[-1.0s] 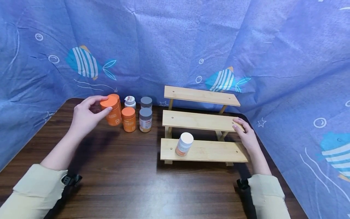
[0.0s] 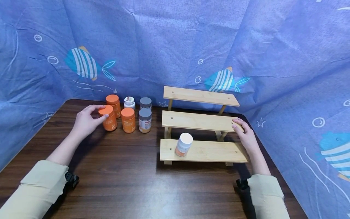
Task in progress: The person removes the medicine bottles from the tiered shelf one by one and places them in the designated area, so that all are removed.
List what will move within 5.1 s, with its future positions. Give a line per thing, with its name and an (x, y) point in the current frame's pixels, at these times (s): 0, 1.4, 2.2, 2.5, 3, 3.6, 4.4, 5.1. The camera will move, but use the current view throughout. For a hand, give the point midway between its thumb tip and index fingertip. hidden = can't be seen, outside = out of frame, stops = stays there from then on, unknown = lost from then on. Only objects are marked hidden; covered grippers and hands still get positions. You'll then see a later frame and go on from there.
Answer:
left hand: (104, 111) (107, 109) (122, 106) (131, 105) (151, 113) (172, 128) (189, 139) (188, 140)

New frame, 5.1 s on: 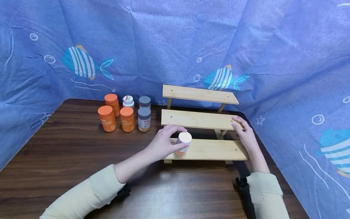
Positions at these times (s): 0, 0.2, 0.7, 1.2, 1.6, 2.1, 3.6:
white medicine bottle with orange and blue label: (183, 144) (180, 142) (171, 140) (159, 136) (151, 132) (144, 132) (144, 138)
left hand: (188, 139) (185, 137) (175, 134) (161, 130) (152, 126) (144, 127) (145, 132)

